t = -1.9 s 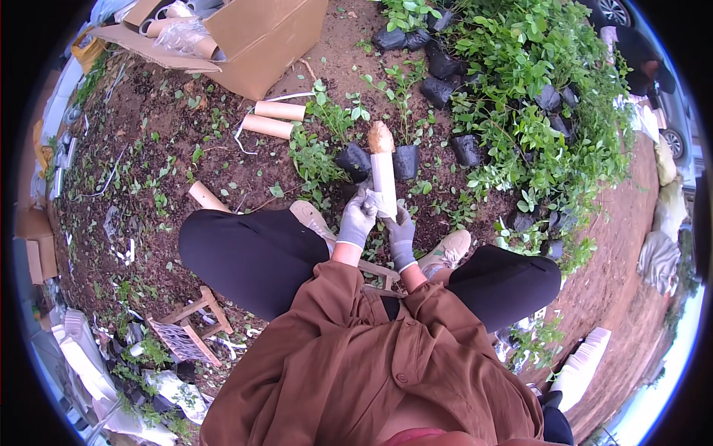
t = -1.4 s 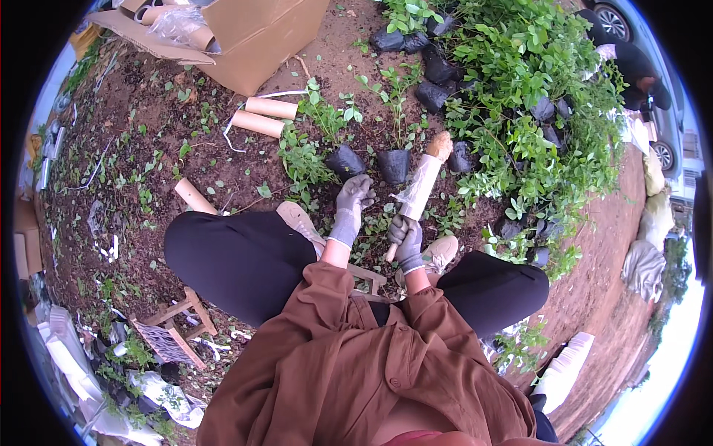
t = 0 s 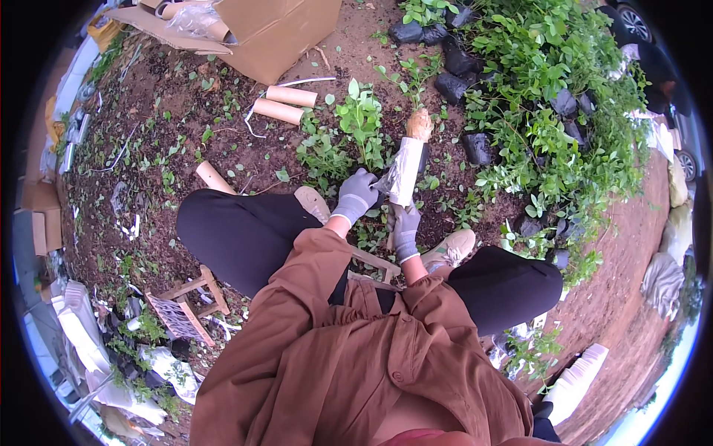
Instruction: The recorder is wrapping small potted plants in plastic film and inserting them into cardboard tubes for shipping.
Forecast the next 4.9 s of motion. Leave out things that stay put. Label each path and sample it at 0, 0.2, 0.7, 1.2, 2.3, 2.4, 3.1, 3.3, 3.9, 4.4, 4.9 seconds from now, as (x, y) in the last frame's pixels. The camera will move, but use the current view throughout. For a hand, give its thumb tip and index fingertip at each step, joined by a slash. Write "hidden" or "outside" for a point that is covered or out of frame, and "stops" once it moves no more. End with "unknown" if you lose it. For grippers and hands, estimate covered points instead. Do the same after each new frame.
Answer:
plastic film roll on a wooden stick: (408, 169) (407, 166) (368, 163) (388, 163) (402, 175) (397, 179) (401, 177) (398, 177) (388, 185) (391, 180) (395, 177)
leafy seedling in a black pot: (367, 169) (372, 180) (346, 191) (362, 183) (366, 189) (367, 192) (370, 186) (373, 186) (367, 177) (365, 189) (369, 193)
left hand: (374, 188)/(374, 180) (383, 193)/(375, 193) (362, 189)/(349, 195) (368, 179)/(351, 178) (368, 189)/(361, 198) (366, 188)/(361, 198) (373, 191)/(365, 198) (371, 191)/(365, 196) (378, 193)/(377, 176) (373, 180)/(368, 174) (367, 173)/(366, 170)
right hand: (395, 200)/(396, 200) (392, 193)/(394, 194) (373, 191)/(381, 186) (387, 193)/(390, 188) (402, 208)/(418, 195) (398, 210)/(414, 194) (404, 210)/(422, 197) (397, 214)/(409, 196) (397, 217)/(396, 223) (400, 211)/(407, 197) (399, 210)/(400, 200)

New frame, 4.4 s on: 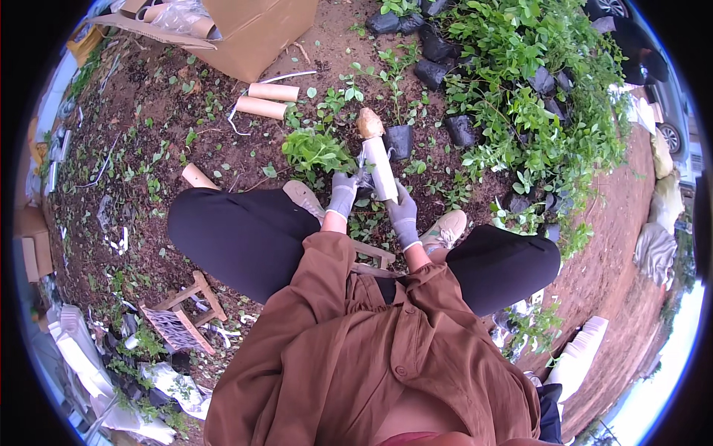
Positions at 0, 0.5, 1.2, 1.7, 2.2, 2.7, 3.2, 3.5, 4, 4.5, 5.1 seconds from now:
plastic film roll on a wooden stick: (379, 167) (382, 164) (379, 165) (374, 167) (374, 158) (434, 120) (378, 173) stops
left hand: (360, 170)/(355, 164) (354, 162)/(353, 160) (366, 171)/(362, 168) (360, 167)/(353, 159) (361, 162)/(357, 156) (360, 164)/(353, 159) (354, 164)/(358, 162) (357, 173)/(352, 174) (371, 182)/(354, 177) (357, 184)/(348, 190) (360, 178)/(346, 186)
right hand: (390, 197)/(396, 183) (389, 196)/(389, 187) (395, 195)/(404, 178) (378, 196)/(385, 191) (389, 184)/(395, 173) (428, 159)/(428, 153) (386, 209)/(396, 191) (383, 209)/(396, 189) (377, 205)/(390, 185) (386, 207)/(400, 186) (389, 210)/(396, 185)

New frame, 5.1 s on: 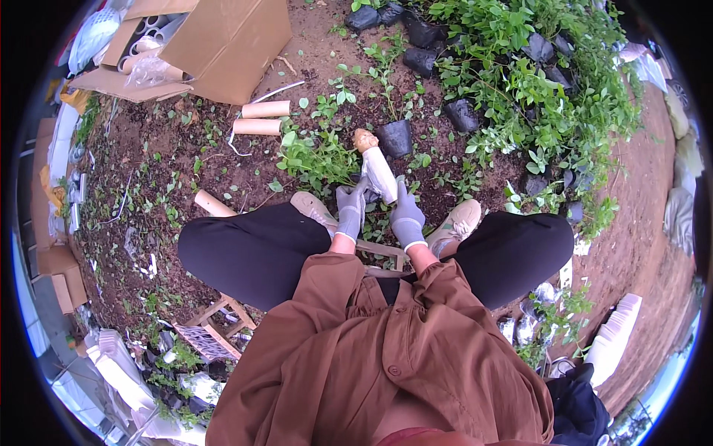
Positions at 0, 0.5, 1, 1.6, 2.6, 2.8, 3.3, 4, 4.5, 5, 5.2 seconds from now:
plastic film roll on a wooden stick: (379, 173) (369, 170) (377, 179) (376, 178) (388, 64) (345, 26) (329, 182) (337, 172) (347, 106) (465, 52) (445, 86)
leafy seedling in a black pot: (359, 187) (352, 187) (353, 196) (357, 193) (293, 77) (345, 76) outside (367, 3) (400, 42) (391, 114) (414, 155)
left hand: (365, 180)/(353, 189) (371, 177)/(354, 189) (363, 183)/(359, 192) (366, 183)/(364, 182) (295, 58)/(316, 44) (308, 85)/(342, 45) outside outside (362, 54)/(381, 32) (367, 108)/(388, 87) (379, 143)/(409, 125)
right hand: (398, 208)/(402, 182) (393, 207)/(395, 180) (391, 215)/(397, 187) (388, 212)/(394, 185) (477, 130)/(465, 92) (408, 117)/(418, 64) (427, 171)/(401, 133) (422, 188)/(401, 158) (395, 133)/(397, 86) (478, 118)/(490, 81) (427, 164)/(416, 135)

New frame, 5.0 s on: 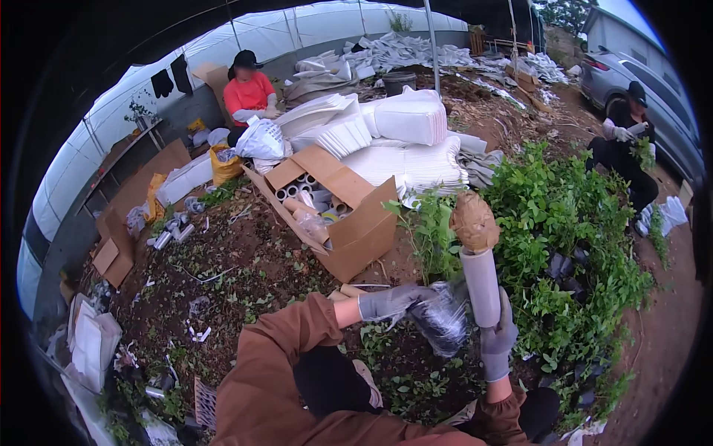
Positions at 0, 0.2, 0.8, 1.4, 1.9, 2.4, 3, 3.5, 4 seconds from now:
plastic film roll on a wooden stick: (480, 283) (473, 304) (489, 333) (506, 301) (462, 300) (484, 292) (467, 289) (482, 291) (481, 279)
leafy seedling in a black pot: (437, 314) (444, 341) (455, 341) (454, 326) (465, 349) (441, 321) (455, 342) (454, 317) (471, 344)
left hand: (426, 308)/(440, 300) (427, 330)/(446, 324) (448, 321)/(450, 306) (440, 315)/(450, 303) (462, 342)/(467, 329) (453, 324)/(440, 306) (465, 340)/(466, 318) (463, 321)/(453, 302) (456, 340)/(475, 326)
right hand: (482, 320)/(491, 299) (452, 350)/(450, 333) (464, 363)/(466, 355) (507, 337)/(525, 320) (470, 348)/(480, 334) (484, 327)/(502, 308) (473, 339)/(487, 322) (473, 326)/(497, 308) (473, 332)/(493, 312)

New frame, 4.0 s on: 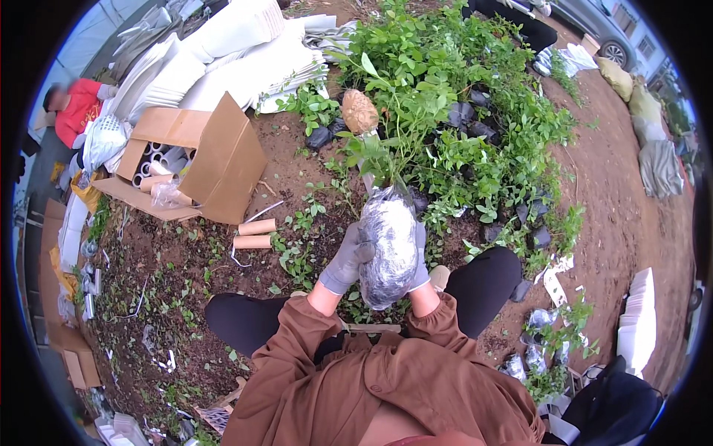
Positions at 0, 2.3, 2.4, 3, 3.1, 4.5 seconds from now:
plastic film roll on a wooden stick: (369, 156) (415, 145) (399, 172) (355, 291) stops
leafy seedling in a black pot: (388, 240) (325, 298) (324, 294) (357, 244) (370, 243) (496, 401)
left hand: (366, 248)/(384, 215) (318, 290)/(317, 269) (314, 284)/(315, 263) (360, 237)/(348, 222) (380, 235)/(368, 213) (257, 257)/(258, 251)
right hand: (387, 216)/(400, 187) (414, 158)/(414, 169) (402, 185)/(405, 192) (348, 281)/(355, 241) (356, 278)/(361, 240) (502, 393)/(494, 390)

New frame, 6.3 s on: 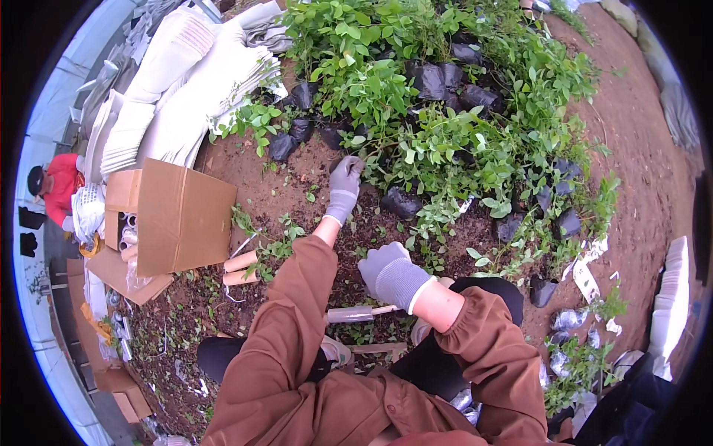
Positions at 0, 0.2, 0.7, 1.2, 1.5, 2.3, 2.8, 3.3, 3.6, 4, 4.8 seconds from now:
long-stemmed seedling in a black pot: (363, 169) (354, 193) (338, 233) (362, 259) (367, 265) (334, 259) (335, 255) (329, 257) (329, 262) (352, 270) (361, 269)
left hand: (363, 162)/(361, 162) (290, 158)/(296, 163) (186, 258)/(191, 255) (238, 308)/(226, 302) (284, 293)/(280, 277) (276, 264)/(277, 256) (305, 245)/(303, 235) (298, 236)/(298, 227) (299, 227)/(295, 219) (317, 236)/(320, 235) (175, 260)/(168, 248)
right hand: (369, 284)/(373, 272) (368, 283)/(376, 265) (316, 265)/(326, 221) (340, 288)/(360, 261) (345, 293)/(361, 268) (327, 296)/(344, 260) (325, 296)/(344, 260) (322, 295)/(340, 260) (322, 302)/(340, 266) (347, 291)/(354, 270) (352, 291)/(366, 266)

